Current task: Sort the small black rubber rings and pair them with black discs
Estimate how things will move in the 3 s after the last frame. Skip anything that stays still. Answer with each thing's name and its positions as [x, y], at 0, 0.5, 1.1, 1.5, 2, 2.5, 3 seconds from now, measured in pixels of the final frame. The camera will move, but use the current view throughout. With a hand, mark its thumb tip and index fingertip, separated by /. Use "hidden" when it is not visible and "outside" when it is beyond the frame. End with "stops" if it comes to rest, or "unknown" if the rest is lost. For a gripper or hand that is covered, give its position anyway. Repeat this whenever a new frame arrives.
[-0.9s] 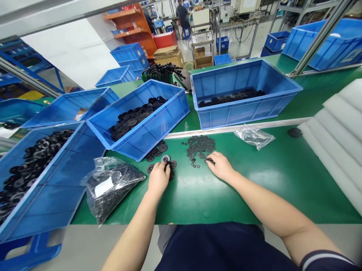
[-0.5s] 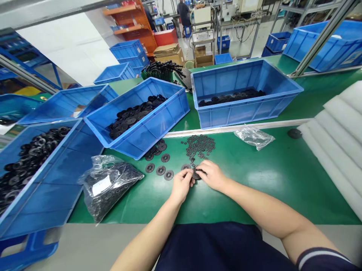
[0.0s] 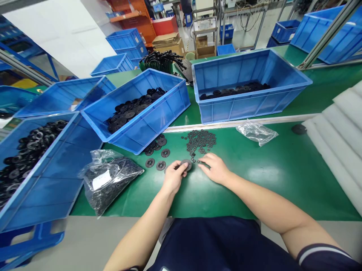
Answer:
stack of black discs: [186, 166] [182, 163] [189, 165] [194, 171] [173, 161] [166, 153] [191, 166]
black disc: [165, 153] [165, 153] [165, 153] [165, 153] [165, 153] [162, 152] [191, 162]
left hand: [188, 164]/[183, 167] [186, 166]/[182, 162] [192, 165]/[192, 165] [198, 164]/[199, 167] [176, 157]/[174, 157] [170, 154]/[163, 153] [195, 163]/[196, 163]
right hand: [199, 165]/[198, 161] [206, 158]/[206, 157] [205, 159]/[205, 159] [198, 168]/[196, 168] [199, 166]/[198, 162] [199, 164]/[199, 164] [196, 166]/[194, 165]

